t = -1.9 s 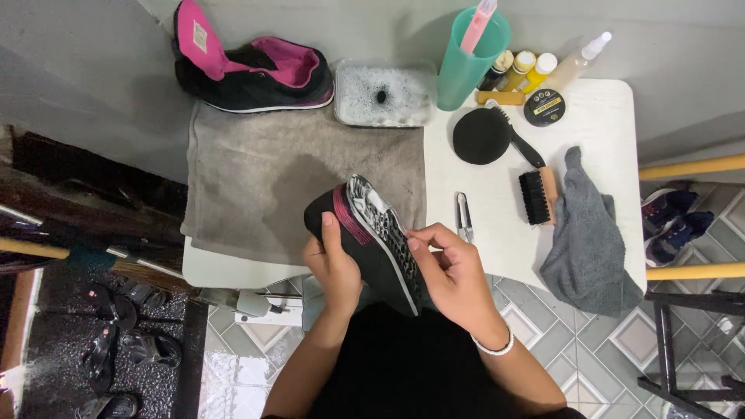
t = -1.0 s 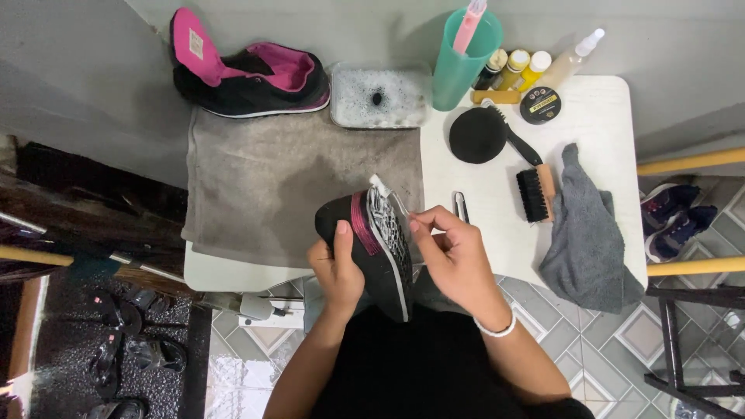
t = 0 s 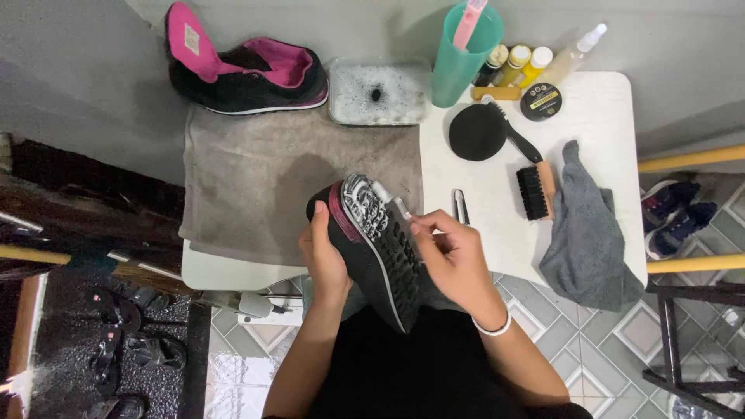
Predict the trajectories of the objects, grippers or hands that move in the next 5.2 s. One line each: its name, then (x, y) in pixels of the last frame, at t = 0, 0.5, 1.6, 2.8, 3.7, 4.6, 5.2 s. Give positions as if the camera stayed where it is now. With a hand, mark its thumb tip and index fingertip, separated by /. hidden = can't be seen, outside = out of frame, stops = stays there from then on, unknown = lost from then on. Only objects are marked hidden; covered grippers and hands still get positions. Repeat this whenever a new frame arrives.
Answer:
black and pink sneaker: (368, 248) (359, 252) (358, 249) (365, 259) (357, 245) (354, 240) (360, 245)
white toothbrush: (405, 214) (404, 141) (383, 208) (385, 207) (381, 215) (389, 221) (391, 209)
left hand: (318, 209)/(337, 223) (305, 199)/(329, 193) (292, 202)/(317, 190) (306, 206)/(331, 200) (298, 203)/(323, 205) (300, 204)/(325, 204) (302, 202)/(329, 202)
right hand: (417, 230)/(409, 230) (415, 156)/(409, 143) (393, 220)/(385, 225) (397, 214)/(395, 223) (390, 226)/(385, 237) (396, 229)/(390, 242) (402, 218)/(393, 224)

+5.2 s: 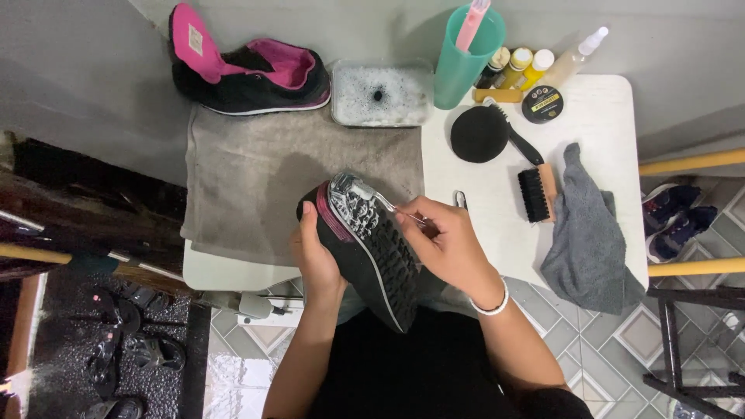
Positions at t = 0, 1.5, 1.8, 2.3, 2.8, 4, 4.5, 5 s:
black and pink sneaker: (362, 246) (353, 237) (355, 242) (352, 247) (359, 255) (358, 269) stops
white toothbrush: (393, 209) (399, 237) (420, 153) (400, 165) (396, 185) (373, 230) (387, 205) (405, 215)
left hand: (305, 202)/(332, 202) (295, 209)/(322, 209) (294, 208)/(320, 201) (289, 208)/(315, 193) (298, 207)/(316, 197) (311, 198)/(322, 196) (319, 197)/(335, 193) (312, 194)/(329, 192)
right hand: (404, 218)/(396, 225) (411, 245)/(404, 249) (430, 171)/(425, 157) (407, 182)/(405, 169) (404, 195)/(398, 192) (390, 231)/(391, 241) (399, 215)/(398, 224) (424, 223)/(424, 230)

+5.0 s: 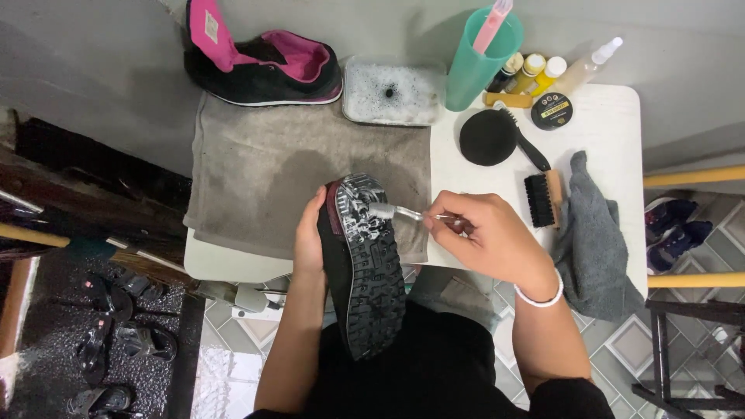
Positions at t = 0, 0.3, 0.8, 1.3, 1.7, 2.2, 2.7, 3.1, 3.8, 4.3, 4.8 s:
black and pink sneaker: (362, 263) (364, 262) (364, 251) (365, 249) (363, 250) (355, 252) (354, 255) (353, 256) (358, 259) (358, 255) (355, 241)
white toothbrush: (416, 215) (400, 216) (408, 220) (406, 235) (429, 168) (397, 162) (397, 162) (443, 154) (438, 122) (416, 156) (397, 221)
left hand: (321, 189)/(337, 189) (322, 187)/(344, 184) (317, 196)/(331, 187) (315, 211)/(334, 211) (310, 197)/(334, 195) (298, 201)/(323, 191) (299, 202)/(324, 191) (295, 203)/(315, 192) (299, 205)/(315, 193) (302, 197)/(318, 186) (297, 205)/(320, 194)
right hand: (434, 224)/(434, 231) (417, 226)/(413, 234) (423, 234)/(417, 242) (422, 247)/(415, 258) (437, 186)/(430, 178) (406, 179)/(399, 165) (399, 179)/(397, 165) (447, 174)/(447, 163) (452, 138)/(439, 133) (429, 175)/(422, 163) (411, 235)/(400, 229)

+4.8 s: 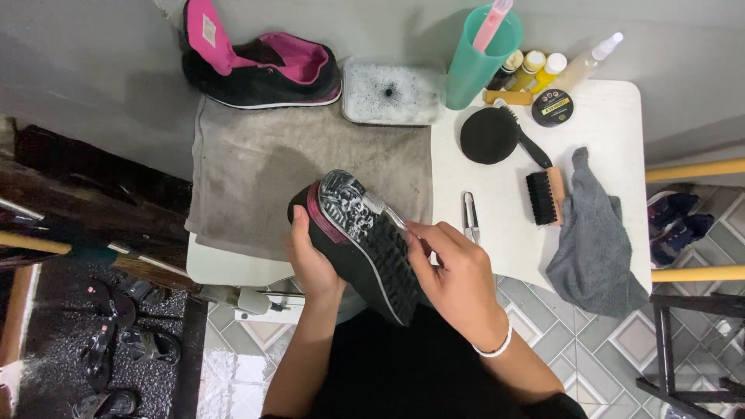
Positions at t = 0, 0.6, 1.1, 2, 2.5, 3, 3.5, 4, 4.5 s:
black and pink sneaker: (357, 242) (358, 242) (368, 251) (382, 286) (377, 278) (366, 261) (368, 276) (369, 293) (377, 296)
white toothbrush: (399, 222) (399, 245) (413, 246) (433, 297) (435, 271) (418, 282) (415, 155) (403, 175) (415, 180)
left hand: (298, 208)/(321, 196) (305, 214)/(332, 216) (316, 216)/(338, 230) (324, 236)/(348, 226) (322, 232)/(346, 216) (321, 238)/(328, 272) (306, 233)/(324, 217) (311, 234)/(328, 220) (325, 230)/(341, 221)
right hand: (413, 235)/(403, 230) (411, 262)/(407, 254) (421, 248)/(410, 251) (435, 278)/(425, 279) (437, 270)/(431, 270) (423, 286)/(422, 291) (424, 166)/(420, 151) (412, 184)/(408, 173) (466, 175)/(466, 170)

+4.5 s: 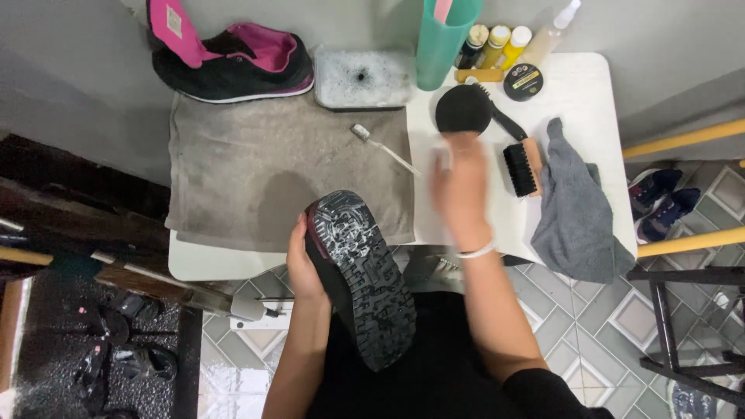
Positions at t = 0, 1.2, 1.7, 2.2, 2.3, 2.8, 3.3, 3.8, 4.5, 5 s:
black and pink sneaker: (361, 276) (378, 280) (371, 290) (382, 294) (376, 292) (374, 288) (384, 288) (383, 290) (374, 289) (383, 293)
wooden shoe brush with black bristles: (524, 168) (475, 206) (386, 258) (394, 224) (392, 233) (387, 262) (409, 253) (421, 254) (412, 260) (420, 242)
left hand: (304, 213)/(320, 204) (340, 226)/(358, 215) (344, 221)/(352, 210) (352, 223)/(367, 216) (343, 220)/(363, 212) (344, 225)/(365, 216) (341, 233)/(357, 225) (344, 235)/(368, 223) (341, 242)/(362, 230) (352, 238)/(370, 230)
right hand: (441, 150)/(440, 144) (487, 189)/(475, 181) (375, 261)/(371, 226) (377, 211)/(379, 185) (374, 222)/(373, 202) (373, 271)/(373, 243) (398, 252)/(394, 229) (407, 244)/(404, 225) (407, 257)/(402, 235) (417, 232)/(412, 210)

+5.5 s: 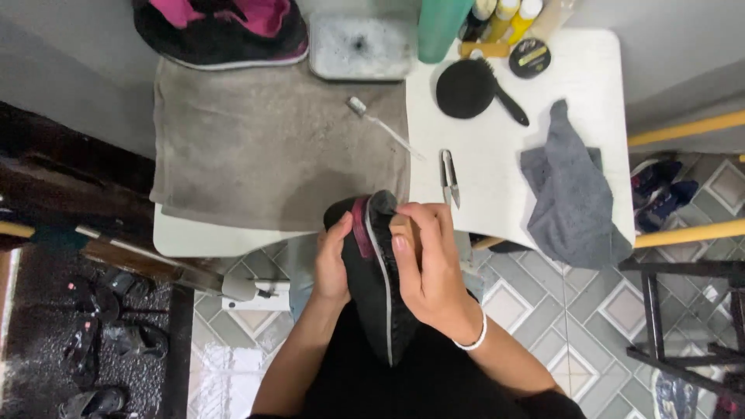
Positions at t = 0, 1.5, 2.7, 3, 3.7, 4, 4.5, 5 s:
black and pink sneaker: (372, 277) (388, 275) (385, 276) (384, 277) (375, 272) (380, 273) stops
wooden shoe brush with black bristles: (403, 239) (425, 217) (415, 244) (409, 236) (411, 236) (426, 212) (424, 220) (423, 231)
left hand: (348, 211)/(367, 205) (361, 206)/(380, 201) (358, 210)/(371, 202) (356, 207)/(377, 203) (338, 207)/(360, 204) (352, 211)/(368, 208) (362, 208)/(380, 206) (364, 204)/(378, 199)
right hand: (405, 233)/(395, 211) (412, 204)/(412, 181) (403, 243)/(411, 232) (396, 232)/(400, 225) (400, 234)/(406, 224) (417, 202)/(427, 193) (414, 213)/(419, 201) (410, 225)/(419, 211)

